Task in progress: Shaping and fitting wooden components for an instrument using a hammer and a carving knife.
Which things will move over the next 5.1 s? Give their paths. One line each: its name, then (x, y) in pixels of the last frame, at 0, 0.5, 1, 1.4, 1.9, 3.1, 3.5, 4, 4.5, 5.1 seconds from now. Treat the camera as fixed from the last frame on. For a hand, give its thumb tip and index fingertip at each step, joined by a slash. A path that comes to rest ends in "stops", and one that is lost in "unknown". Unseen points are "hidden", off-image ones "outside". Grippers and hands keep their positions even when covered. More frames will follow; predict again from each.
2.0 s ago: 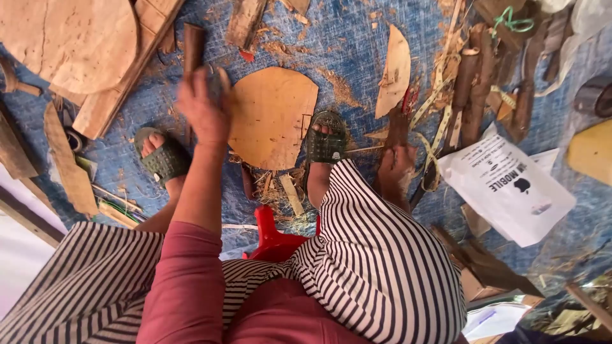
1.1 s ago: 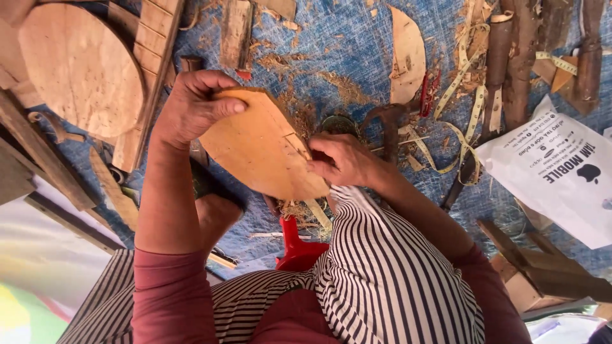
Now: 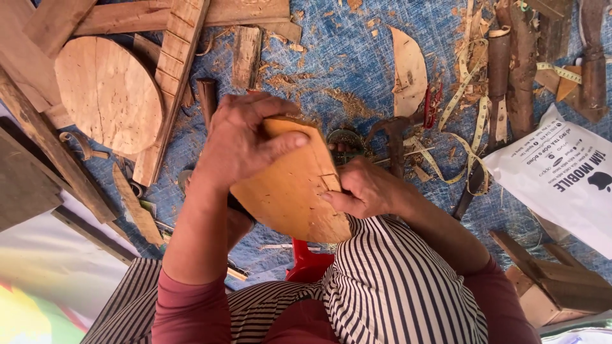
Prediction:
yellow-orange rounded wooden plate: (290, 183) (299, 189) (287, 120) (320, 107) (285, 116) (306, 123) stops
wooden-handled chisel: (209, 117) (209, 117) (209, 117) (209, 117) (209, 117) (204, 81) (246, 56) (326, 68) (366, 73) (345, 65)
rusty claw hammer: (396, 150) (396, 150) (396, 150) (396, 150) (396, 150) (405, 149) (413, 152) (402, 153) (386, 152) (369, 151)
left hand: (311, 141)/(295, 112) (338, 142)/(302, 145) (262, 166)/(252, 142) (267, 137)/(256, 118) (224, 124)/(214, 116) (233, 92)/(225, 63) (265, 55)/(247, 58) (312, 86)/(286, 62) (333, 87)/(298, 107) (321, 74)/(291, 81)
right hand: (323, 194)/(345, 199) (322, 205)/(349, 203) (332, 142)/(324, 137) (329, 151)/(320, 142) (324, 126)/(321, 106) (397, 169)/(417, 146) (400, 173)/(402, 166) (387, 177)/(395, 158) (369, 173)/(379, 155) (356, 172)/(372, 153)

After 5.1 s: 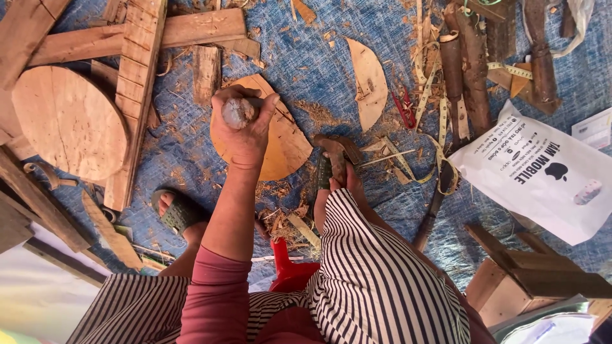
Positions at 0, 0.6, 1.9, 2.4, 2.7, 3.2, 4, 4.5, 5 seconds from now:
wooden-handled chisel: (247, 110) (243, 129) (238, 118) (237, 99) (242, 79) (249, 97) (250, 111) (261, 123) (272, 101)
rusty claw hammer: (338, 161) (337, 161) (338, 160) (339, 160) (339, 160) (339, 159) (339, 154) (334, 148) (289, 198)
left hand: (276, 93)/(247, 101) (279, 106)/(252, 113) (273, 97)/(250, 105) (273, 87)/(257, 94) (269, 72)/(258, 79) (277, 86)/(262, 94) (284, 88)/(269, 100) (286, 94)/(274, 107) (290, 92)/(289, 95)
right hand: (331, 179)/(345, 160) (331, 180)/(344, 162) (333, 180)/(347, 163) (334, 179)/(347, 162) (332, 178)/(346, 160) (334, 179)/(347, 161) (335, 175)/(349, 156) (332, 166)/(345, 133) (295, 193)/(297, 145)

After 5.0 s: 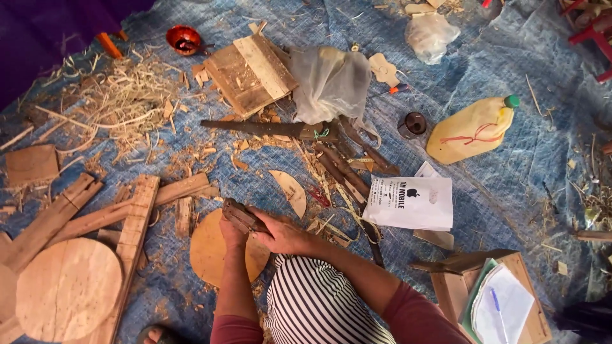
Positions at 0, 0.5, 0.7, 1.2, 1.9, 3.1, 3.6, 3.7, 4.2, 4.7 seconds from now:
wooden-handled chisel: (230, 212) (237, 214) (239, 214) (242, 215) (247, 217) (231, 211) stops
rusty claw hammer: (251, 221) (252, 219) (248, 220) (245, 222) (258, 214) (300, 198) (290, 193) (266, 203) (260, 203) (267, 203)
left hand: (241, 214)/(242, 217) (248, 204)/(243, 204) (246, 205)/(240, 204) (260, 212)/(252, 210) (261, 216)/(252, 210) (249, 201)/(241, 208) stops
right hand: (257, 234)/(250, 208) (263, 233)/(253, 207) (266, 235)/(255, 207) (259, 234)/(250, 198) (269, 238)/(264, 209) (296, 216)/(289, 211) (283, 219)/(281, 217) (272, 224)/(267, 215) (280, 213)/(266, 210) (270, 229)/(266, 223)

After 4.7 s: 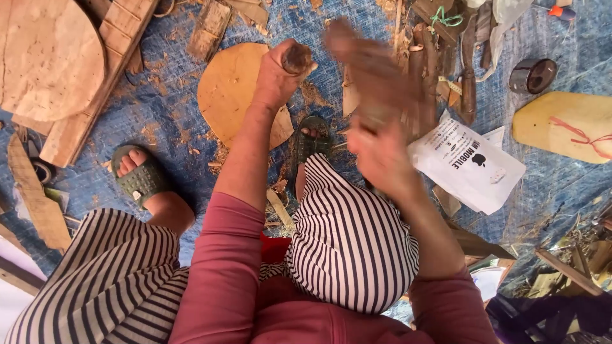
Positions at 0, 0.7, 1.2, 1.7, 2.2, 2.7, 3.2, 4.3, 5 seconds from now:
rusty claw hammer: (378, 96) (347, 94) (336, 86) (337, 86) (340, 86) (342, 84) (336, 84) (347, 89) (461, 122)
right hand: (359, 136)/(358, 124) (348, 132)/(351, 103) (334, 122)/(327, 109) (337, 119)/(339, 128) (339, 117)/(341, 97) (339, 116)/(335, 96) (334, 117)/(330, 115) (347, 122)/(348, 94) (413, 158)/(401, 146)

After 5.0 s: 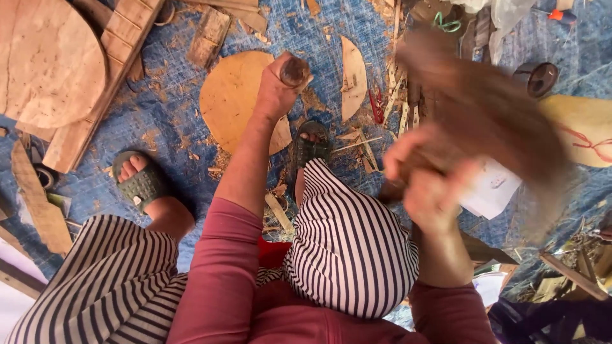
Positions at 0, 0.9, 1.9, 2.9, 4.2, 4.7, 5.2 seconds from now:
rusty claw hammer: (459, 129) (351, 109) (354, 107) (342, 106) (435, 100) (355, 123) (355, 113)
left hand: (314, 78)/(302, 75) (310, 81)/(304, 79) (312, 87)/(306, 80) (314, 84)/(309, 79) (325, 89)/(319, 67) (318, 90)/(318, 81) (323, 88)/(314, 85)
right hand: (411, 164)/(399, 152) (356, 151)/(357, 121) (410, 126)/(424, 76) (347, 135)/(351, 101) (402, 143)/(430, 118) (368, 152)/(377, 104) (351, 152)/(353, 150)

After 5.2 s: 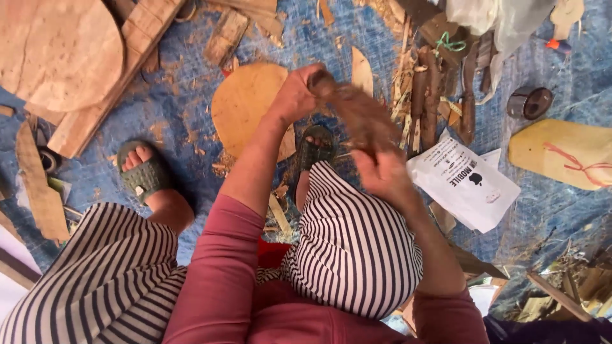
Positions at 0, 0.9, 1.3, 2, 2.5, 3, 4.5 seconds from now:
yellow-orange rounded wooden plate: (249, 111) (249, 111) (249, 111) (261, 119) (249, 109) (252, 115) (238, 117)
wooden-handled chisel: (318, 83) (303, 84) (250, 67) (204, 78) (241, 71) (265, 93) (149, 111)
rusty claw hammer: (365, 121) (491, 140) (361, 130) (340, 120) stops
left hand: (335, 96)/(327, 93) (324, 94)/(311, 89) (256, 62)/(240, 65) (140, 56)/(151, 54) (223, 62)/(213, 58) (257, 98)/(248, 95) (67, 77)/(69, 84)
right hand: (360, 157)/(362, 156) (447, 155)/(507, 147) (356, 135)/(368, 121) (266, 106)/(271, 119) (268, 107)/(261, 106) (276, 127)/(280, 114) (263, 141)/(255, 124)

